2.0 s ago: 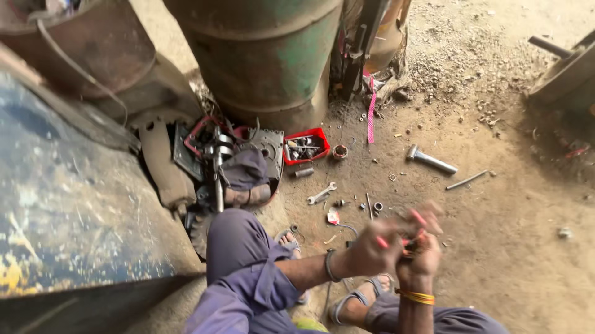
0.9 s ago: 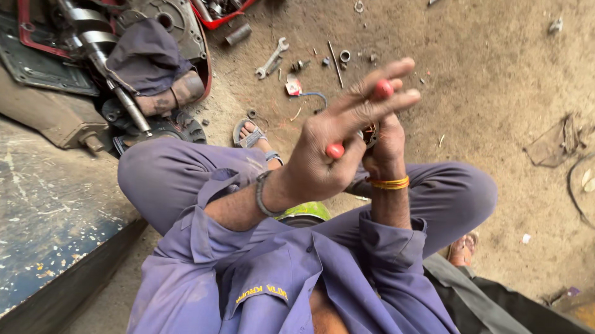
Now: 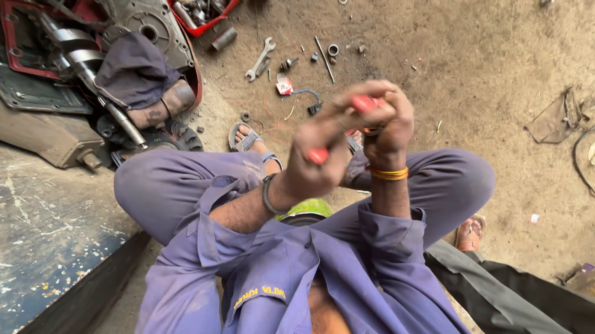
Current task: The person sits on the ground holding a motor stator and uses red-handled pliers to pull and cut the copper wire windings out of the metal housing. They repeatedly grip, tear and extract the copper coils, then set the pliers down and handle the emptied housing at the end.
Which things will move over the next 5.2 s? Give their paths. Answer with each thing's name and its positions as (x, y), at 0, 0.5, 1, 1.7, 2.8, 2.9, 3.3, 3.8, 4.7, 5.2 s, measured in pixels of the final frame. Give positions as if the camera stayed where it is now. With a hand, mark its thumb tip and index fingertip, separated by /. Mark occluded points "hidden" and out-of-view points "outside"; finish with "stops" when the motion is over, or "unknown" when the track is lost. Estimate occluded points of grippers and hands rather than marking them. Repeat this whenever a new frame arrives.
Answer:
red-handled pliers: (351, 125) (357, 131) (343, 110) (339, 107) (349, 106) (352, 109) (349, 122) (331, 119) (299, 108) (299, 127)
motor stator with copper windings: (375, 121) (386, 115) (368, 114) (356, 122) (368, 108) (369, 108) (366, 115) (339, 129) (317, 137) (318, 137)
left hand: (342, 130)/(377, 114) (343, 137)/(385, 132) (320, 108)/(341, 75) (315, 96)/(350, 72) (337, 112)/(356, 93) (343, 118)/(363, 99) (351, 130)/(379, 118) (330, 122)/(333, 80) (289, 44)/(293, 67) (297, 103)/(296, 115)
right hand: (393, 89)/(379, 82) (391, 89)/(371, 91) (382, 95)/(366, 90) (363, 96)/(344, 98) (385, 88)/(371, 79) (386, 88)/(372, 79) (380, 92)/(366, 84) (345, 101)/(325, 106) (324, 114)/(313, 115) (328, 93)/(299, 123)

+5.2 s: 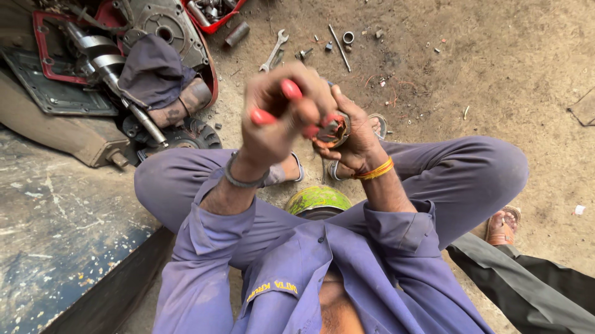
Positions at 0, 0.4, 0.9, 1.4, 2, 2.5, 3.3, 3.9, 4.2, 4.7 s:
red-handled pliers: (307, 121) (295, 107) (294, 121) (232, 203) (291, 118) (302, 110) (323, 110) (336, 120) (333, 131) (329, 123)
motor stator with copper windings: (332, 130) (341, 104) (345, 103) (407, 80) (374, 107) (379, 107) (362, 110) (355, 116) stops
left hand: (303, 96)/(305, 108) (283, 64)/(291, 74) (297, 122)/(300, 124) (319, 165)/(324, 132) (219, 83)/(267, 89) (223, 38)/(283, 60) (213, 119)/(307, 97) (262, 166)/(337, 134) (273, 179)/(297, 121) (258, 145)/(296, 131)
right hand: (341, 83)/(312, 116) (341, 89)/(336, 86) (360, 81)/(344, 83) (442, 62)/(415, 56) (411, 79)/(363, 80) (418, 83)/(366, 80) (386, 86)/(353, 88) (374, 89)/(344, 89) (368, 92)/(341, 103) (373, 89)/(346, 97)

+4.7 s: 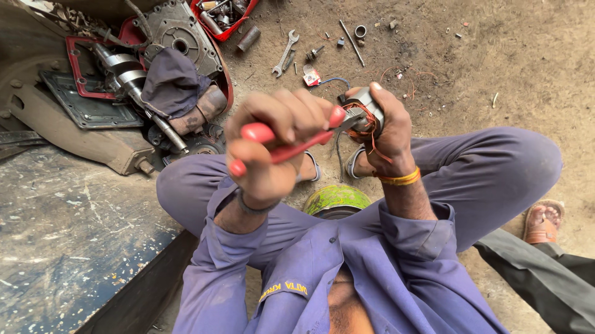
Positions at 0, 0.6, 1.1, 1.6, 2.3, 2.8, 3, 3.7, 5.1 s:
red-handled pliers: (318, 130) (285, 82) (329, 127) (397, 130) (397, 155) (360, 116) (387, 117) (373, 134) (399, 184)
motor stator with copper windings: (364, 115) (371, 101) (371, 91) (486, 80) (472, 69) (460, 70) (458, 68) (469, 65) (487, 117)
left hand: (242, 158)/(288, 138) (181, 42)/(226, 29) (276, 117)/(303, 106) (314, 79)/(383, 109) (373, 194)/(384, 162) (371, 149)/(377, 113) (373, 139)/(382, 119) (370, 139)/(372, 118) (383, 190)/(413, 194)
right hand: (379, 85)/(353, 95) (381, 89)/(373, 73) (407, 71)/(378, 72) (542, 74)/(522, 61) (517, 59)/(505, 44) (477, 61)/(493, 44) (470, 67)/(489, 43) (490, 63)/(510, 38) (531, 114)/(526, 103)

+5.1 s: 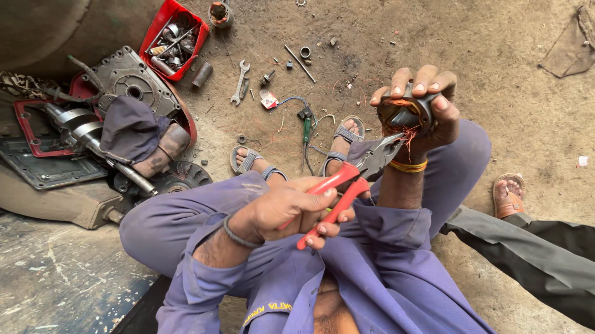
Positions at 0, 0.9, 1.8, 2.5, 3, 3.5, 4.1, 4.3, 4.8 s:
red-handled pliers: (347, 183) (324, 158) (321, 151) (303, 135) (288, 122) (321, 144) (321, 143) (317, 143) (327, 143)
motor stator with copper windings: (408, 110) (396, 104) (384, 98) (373, 88) (355, 93) (375, 88) (363, 93) (352, 96) (366, 94)
left hand: (331, 191)/(363, 190) (305, 189)/(317, 138) (313, 175)/(332, 133) (286, 163)/(296, 120) (267, 152)/(273, 111) (319, 168)/(328, 161) (311, 155)/(338, 144) (306, 155)/(329, 151) (327, 159)/(323, 142)
right hand: (441, 102)/(433, 93) (424, 108)/(385, 77) (436, 84)/(375, 69) (403, 68)/(374, 54) (352, 75)/(355, 66) (403, 65)/(390, 60) (390, 74)/(379, 67) (373, 81)/(368, 73) (387, 69)/(376, 72)

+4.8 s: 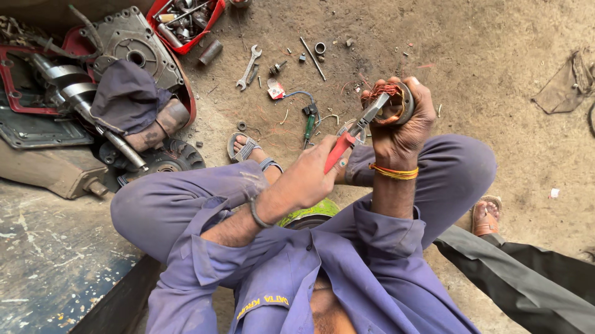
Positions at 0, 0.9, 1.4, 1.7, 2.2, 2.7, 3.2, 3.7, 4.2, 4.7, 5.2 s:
red-handled pliers: (344, 145) (331, 125) (339, 136) (367, 160) (328, 135) (334, 140) (366, 172) (322, 126) (337, 144) (348, 158) (354, 146)
motor stator with copper windings: (391, 103) (393, 110) (392, 103) (416, 101) (382, 106) (394, 120) (424, 114) (387, 86) (398, 116) (407, 122) (399, 110)
left hand: (343, 162)/(340, 144) (311, 137)/(325, 106) (326, 151)/(329, 122) (360, 194)/(368, 177) (301, 148)/(320, 114) (303, 157)/(324, 121) (360, 202)/(373, 175) (310, 144)/(316, 112) (328, 177)/(339, 146) (342, 192)/(354, 168) (343, 187)/(366, 163)
right hand: (417, 82)/(406, 82) (450, 90)/(388, 75) (415, 86)/(394, 75) (451, 91)/(435, 77) (433, 72)/(355, 96) (415, 97)/(398, 95) (461, 103)/(450, 101) (406, 94)/(389, 58) (423, 112)/(411, 94) (434, 114)/(431, 103) (423, 99)/(414, 84)

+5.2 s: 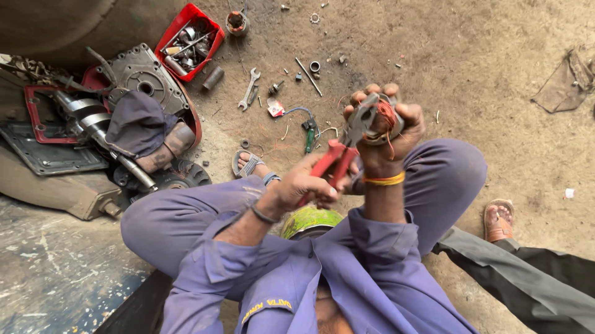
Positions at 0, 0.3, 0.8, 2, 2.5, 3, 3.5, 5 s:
red-handled pliers: (340, 155) (319, 165) (327, 171) (338, 170) (321, 169) (317, 170) (256, 157) (287, 150)
motor stator with copper windings: (379, 119) (399, 120) (385, 129) (396, 105) (396, 106) (408, 101) (473, 99) (337, 107)
left hand: (331, 194)/(354, 171) (318, 193)/(331, 153) (320, 200)/(334, 153) (334, 197)/(326, 175) (312, 200)/(313, 172) (303, 204)/(311, 173) (249, 193)/(253, 169) (289, 172)/(302, 155)
right hand: (401, 108)/(390, 94) (424, 112)/(411, 93) (411, 122)/(394, 112) (416, 82)/(408, 78) (417, 84)/(409, 77) (432, 84)/(425, 79) (519, 69)/(499, 68) (364, 73)/(326, 99)

